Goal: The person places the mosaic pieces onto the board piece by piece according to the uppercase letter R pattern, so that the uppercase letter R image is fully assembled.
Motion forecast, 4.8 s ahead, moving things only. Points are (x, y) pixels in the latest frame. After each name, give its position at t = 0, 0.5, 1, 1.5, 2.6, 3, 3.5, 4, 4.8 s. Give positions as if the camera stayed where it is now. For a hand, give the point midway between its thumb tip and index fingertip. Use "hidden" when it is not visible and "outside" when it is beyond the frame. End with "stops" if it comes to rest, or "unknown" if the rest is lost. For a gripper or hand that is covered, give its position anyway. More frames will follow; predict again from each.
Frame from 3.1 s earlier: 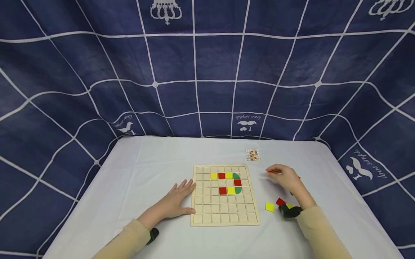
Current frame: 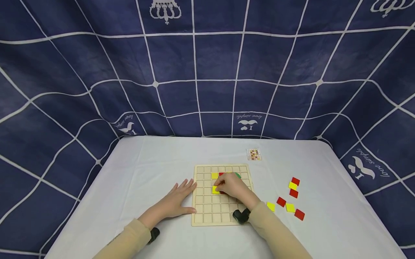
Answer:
red square tile: (296, 181) (296, 181) (295, 179) (295, 178) (260, 172) (229, 177) (216, 181) stops
right hand: (212, 191) (213, 187) (264, 169) (293, 180) (259, 175) (227, 180) (214, 182) (213, 182) (240, 178)

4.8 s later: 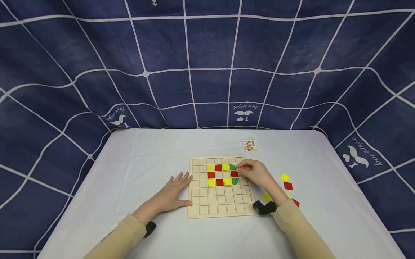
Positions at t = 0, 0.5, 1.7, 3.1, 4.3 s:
red square tile: (277, 192) (277, 192) (246, 184) (212, 191) (212, 190)
right hand: (236, 171) (269, 186) (242, 189) (209, 192) (261, 197)

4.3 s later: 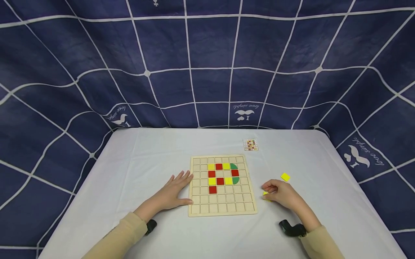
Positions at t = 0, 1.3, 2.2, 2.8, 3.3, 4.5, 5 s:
yellow square tile: (265, 194) (229, 192) (213, 197) stops
red square tile: (287, 188) (287, 188) (287, 188) (287, 188) (287, 188) (286, 187) (272, 182)
right hand: (262, 196) (228, 194) (209, 200) (208, 200) (229, 188) (282, 191) (268, 188)

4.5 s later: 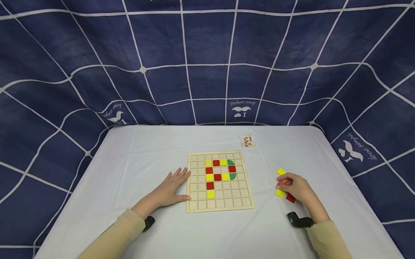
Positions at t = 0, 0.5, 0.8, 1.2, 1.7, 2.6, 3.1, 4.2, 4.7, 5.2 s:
red square tile: (282, 183) (269, 178) (239, 186) (217, 195) (210, 201) stops
yellow square tile: (281, 172) (281, 172) (281, 172) (281, 172) (281, 172) (281, 172) hidden (280, 171) (271, 171) (240, 173)
right hand: (278, 186) (264, 183) (235, 191) (213, 200) (206, 206) (209, 204) (254, 172) (279, 174) (269, 172) (240, 174)

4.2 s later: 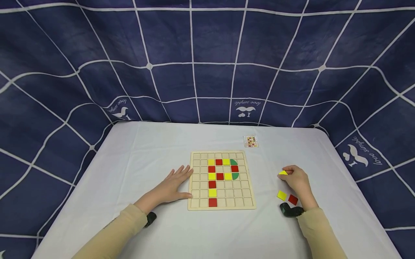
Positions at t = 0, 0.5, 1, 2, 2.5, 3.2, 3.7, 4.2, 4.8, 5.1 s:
yellow square tile: (283, 173) (274, 172) (244, 173) (220, 185) stops
red square tile: (293, 199) (293, 199) (293, 199) (293, 199) (293, 199) (293, 199) (293, 197) (289, 185) (246, 181) (235, 187)
right hand: (282, 176) (272, 173) (243, 174) (218, 185) (228, 180) (280, 187) (289, 200) (284, 190) (246, 185) (235, 189)

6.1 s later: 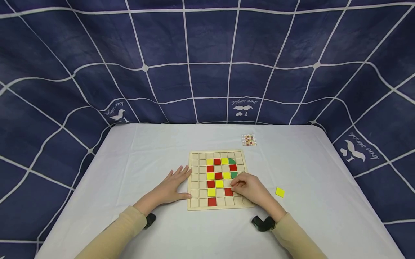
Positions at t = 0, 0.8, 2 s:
yellow square tile: (280, 192) (280, 191) (254, 187)
right hand: (230, 190) (274, 192) (254, 190)

